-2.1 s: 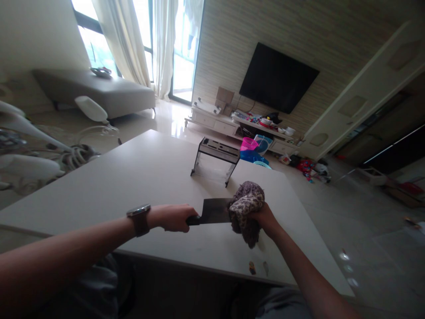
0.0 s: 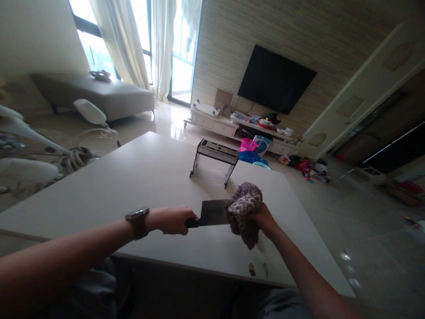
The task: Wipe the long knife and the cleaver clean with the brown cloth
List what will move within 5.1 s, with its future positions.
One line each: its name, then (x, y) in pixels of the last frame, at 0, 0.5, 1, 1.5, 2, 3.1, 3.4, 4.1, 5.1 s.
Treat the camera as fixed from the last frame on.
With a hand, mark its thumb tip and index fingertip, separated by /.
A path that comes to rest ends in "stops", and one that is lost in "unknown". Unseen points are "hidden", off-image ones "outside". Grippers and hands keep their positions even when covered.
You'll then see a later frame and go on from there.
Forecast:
steel cleaver with black handle: (214, 213) (215, 212) (215, 212) (216, 212) (215, 201) (214, 158) (222, 157) (237, 177) (236, 177)
brown patterned cloth: (244, 211) (245, 211) (245, 211) (246, 211) (247, 200) (237, 193) (241, 193) (238, 199) (235, 202)
left hand: (184, 233)/(189, 230) (183, 233)/(190, 230) (183, 233)/(189, 230) (184, 231)/(190, 228) (191, 217)/(188, 215) (218, 199)/(210, 201) (214, 201)/(207, 203) (222, 225)/(217, 227) (216, 226)/(213, 227)
right hand: (242, 216)/(243, 205) (242, 216)/(243, 205) (242, 216)/(243, 206) (243, 215)/(244, 206) (244, 205)/(246, 196) (243, 193)/(237, 188) (242, 205)/(240, 192) (235, 200)/(237, 190) (231, 199)/(234, 191)

